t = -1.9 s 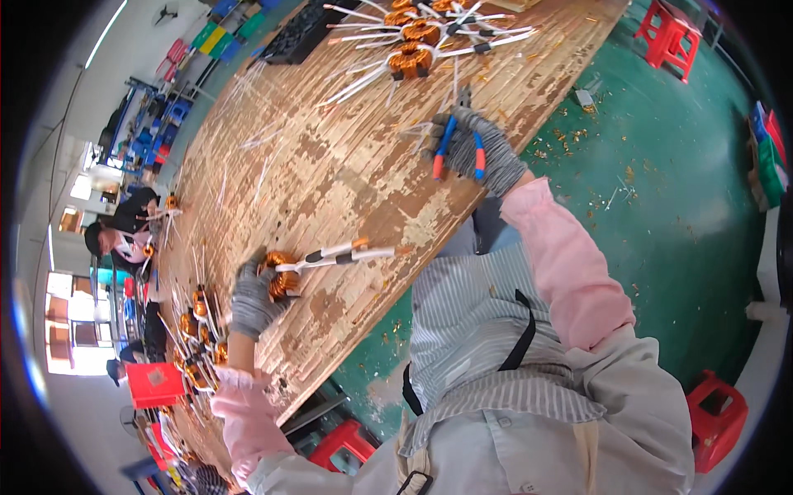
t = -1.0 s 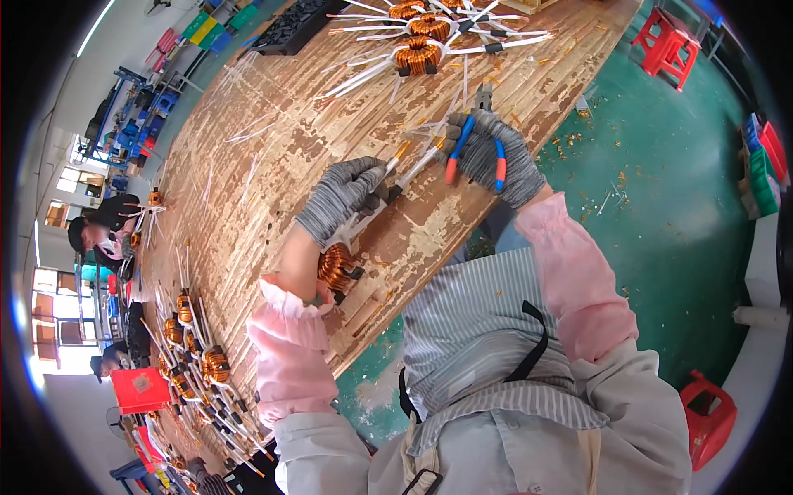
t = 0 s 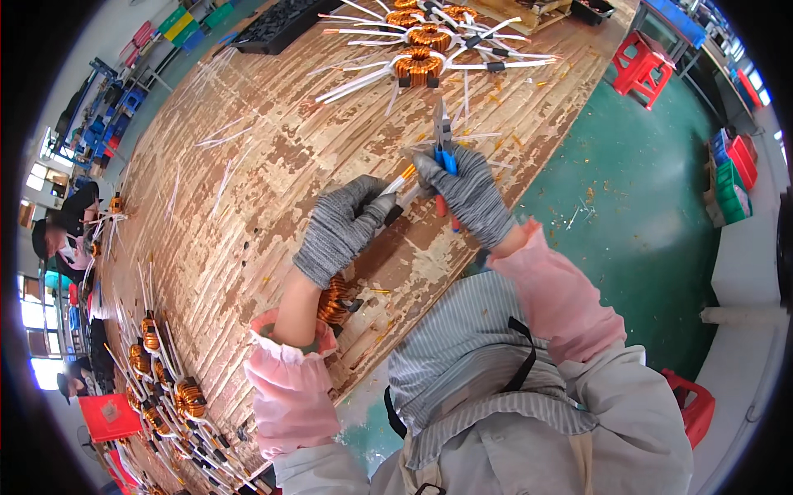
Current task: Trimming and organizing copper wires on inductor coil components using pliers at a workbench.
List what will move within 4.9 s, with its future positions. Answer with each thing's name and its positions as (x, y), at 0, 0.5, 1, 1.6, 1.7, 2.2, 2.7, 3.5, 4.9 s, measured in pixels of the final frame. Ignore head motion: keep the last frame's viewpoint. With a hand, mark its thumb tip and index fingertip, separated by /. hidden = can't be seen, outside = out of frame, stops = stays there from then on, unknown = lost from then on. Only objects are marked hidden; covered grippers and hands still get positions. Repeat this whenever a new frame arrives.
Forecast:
blue and red handled pliers: (444, 146) (462, 158) (442, 184) (433, 185) (433, 184) (439, 195) (434, 208) (426, 202) (440, 206)
copper coil with white leads: (330, 298) (331, 297) (332, 298) (330, 298) (329, 298) (331, 300) (327, 301) (323, 302) (312, 288)
left hand: (387, 198)/(389, 193) (382, 188)/(388, 192) (374, 189)/(386, 197) (381, 191)/(391, 202) (381, 192)/(391, 202) (385, 195)/(394, 205) (377, 201)/(388, 208) (368, 203)/(388, 194) (420, 216)/(400, 217)
right hand: (419, 160)/(422, 170) (445, 185)/(439, 172) (441, 204)/(446, 182) (434, 199)/(435, 182) (433, 194)/(437, 181) (431, 220)/(437, 216) (430, 227)/(431, 244) (420, 231)/(410, 223) (437, 216)/(436, 192)

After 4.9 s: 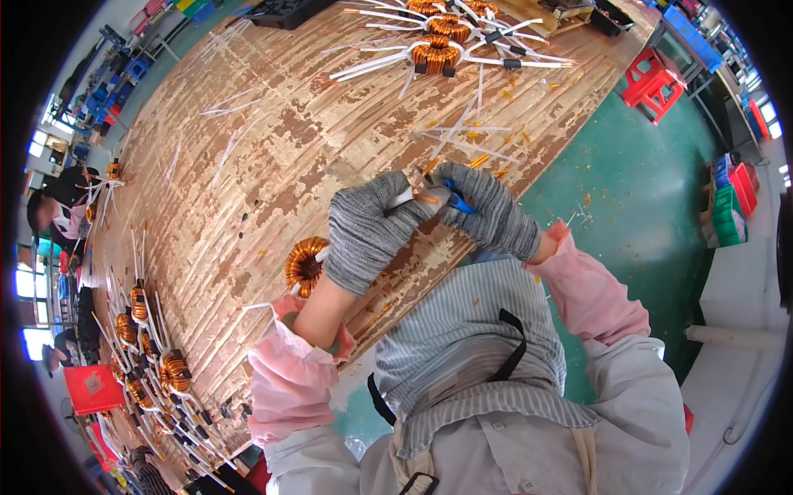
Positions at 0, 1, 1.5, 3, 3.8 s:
blue and red handled pliers: (444, 193) (446, 193) (445, 192) (451, 184) (431, 203)
copper coil with white leads: (310, 266) (331, 277) (293, 265) stops
left hand: (424, 201)/(404, 200) (409, 153)/(421, 164) (397, 139)/(414, 149) (396, 141)/(406, 146) (415, 184)/(399, 186)
right hand: (441, 202)/(441, 179) (438, 209)/(449, 187) (436, 205)/(448, 183) (450, 187)/(456, 159) (415, 220)/(416, 202)

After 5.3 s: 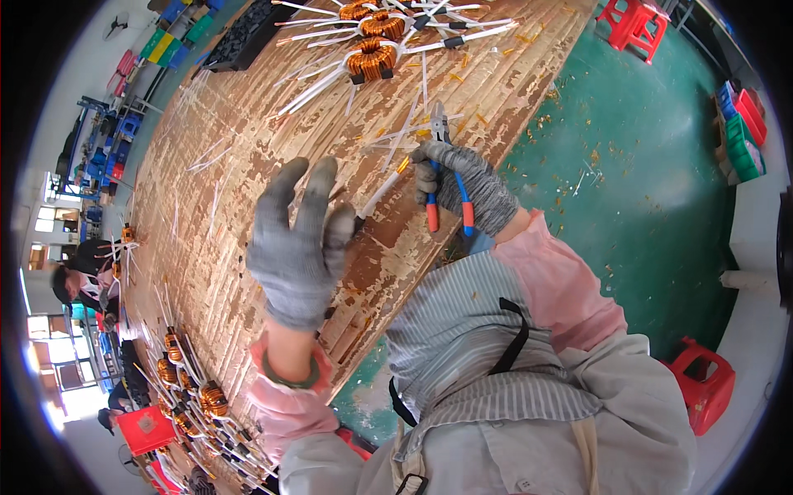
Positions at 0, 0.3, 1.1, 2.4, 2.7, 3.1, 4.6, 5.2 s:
blue and red handled pliers: (442, 155) (440, 157) (436, 144) (423, 170) (428, 182) (427, 177) (516, 103) (433, 187)
left hand: (346, 206)/(330, 170) (402, 190)/(391, 174) (387, 193)/(379, 189) (372, 196)/(378, 192) stops
right hand: (432, 147)/(415, 158) (428, 143)/(415, 154) (404, 154)/(411, 157) (424, 175)/(419, 152) (426, 193)/(424, 176) (434, 178)/(427, 161) (473, 121)/(477, 109) (429, 199)/(434, 177)

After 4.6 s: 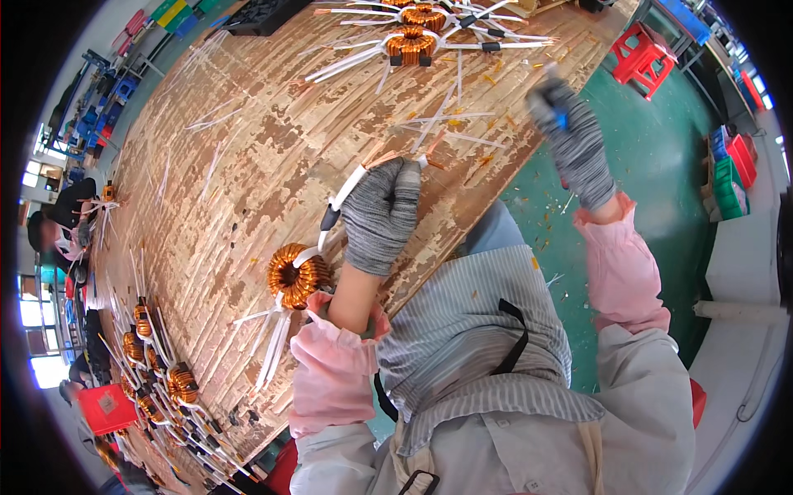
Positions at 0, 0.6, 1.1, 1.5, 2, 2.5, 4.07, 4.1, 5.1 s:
blue and red handled pliers: (556, 109) (461, 176) (458, 170) (462, 165) (461, 164) (457, 163) (469, 178) stops
left hand: (409, 172)/(410, 172) (407, 170)/(407, 169) (407, 169)/(404, 170) (409, 167)/(410, 169) (409, 168)/(407, 168) (406, 168)/(407, 167) (421, 193)/(429, 197) (423, 194)/(431, 199) (427, 191)/(434, 201)
right hand: (516, 117)/(518, 107) (455, 186)/(463, 166) (449, 186)/(461, 168) (461, 174)/(466, 151) (458, 173)/(466, 151) (455, 179)/(459, 150) (467, 179)/(465, 152) (467, 184)/(465, 157) (469, 181)/(474, 150)

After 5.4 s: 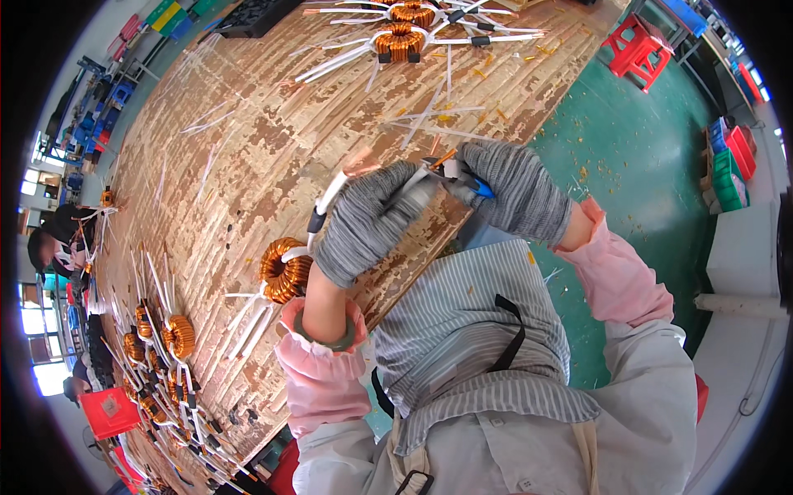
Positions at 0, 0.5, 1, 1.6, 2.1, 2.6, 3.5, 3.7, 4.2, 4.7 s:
blue and red handled pliers: (463, 176) (571, 104) (493, 106) (479, 109) (471, 108) (549, 125) (537, 94) (550, 112) (547, 125) (553, 127)
copper coil with white leads: (286, 269) (279, 276) (279, 278) (264, 273) (295, 287) (295, 284) (278, 282) (281, 283) (301, 35) (332, 24)
left hand: (429, 193)/(424, 183) (426, 179)/(412, 174) (432, 213)/(445, 190) (351, 198)/(340, 177) (354, 186)/(339, 209) (333, 203)/(337, 216) (304, 302)/(269, 242) (310, 297)/(276, 246) (314, 50)/(307, 10) (233, 202)/(207, 183)
right hand: (454, 191)/(464, 173) (545, 90)/(530, 99) (476, 86)/(470, 96) (465, 82)/(463, 99) (462, 90)/(455, 98) (560, 105)/(541, 112) (556, 77)/(536, 82) (568, 94)/(547, 97) (569, 100)/(552, 102) (572, 104)/(548, 100)

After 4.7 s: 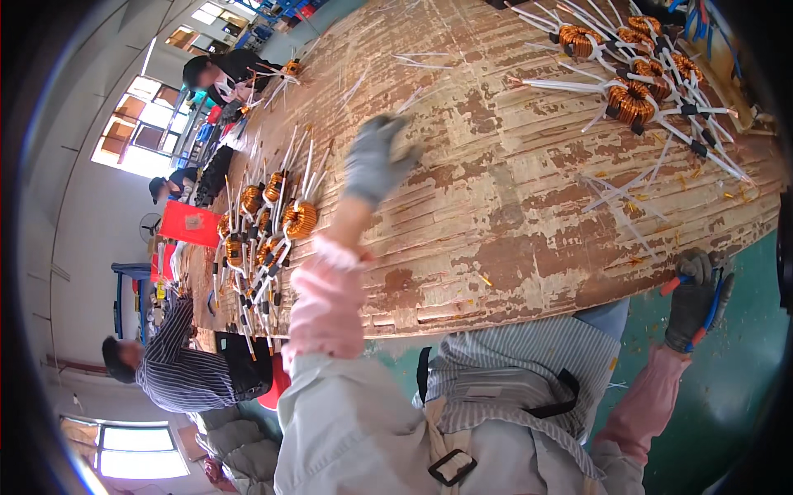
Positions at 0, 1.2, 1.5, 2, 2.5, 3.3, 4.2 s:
blue and red handled pliers: (706, 282) (704, 271) (695, 254) (603, 219) (544, 217) (532, 218) (522, 229)
copper coil with white leads: (300, 220) (425, 236) (444, 251) (440, 259) (429, 259) (430, 259) (421, 261)
left hand: (418, 151)/(403, 120) (435, 253)/(423, 204) (468, 244)/(466, 200) (494, 211)/(493, 196) (487, 208)/(479, 204) (494, 210)/(495, 201) (487, 214)/(494, 204)
right hand: (732, 274)/(718, 255) (730, 259)/(715, 257) (714, 237)/(690, 228) (578, 254)/(605, 222) (538, 255)/(569, 215) (529, 248)/(556, 215) (514, 262)/(526, 248)

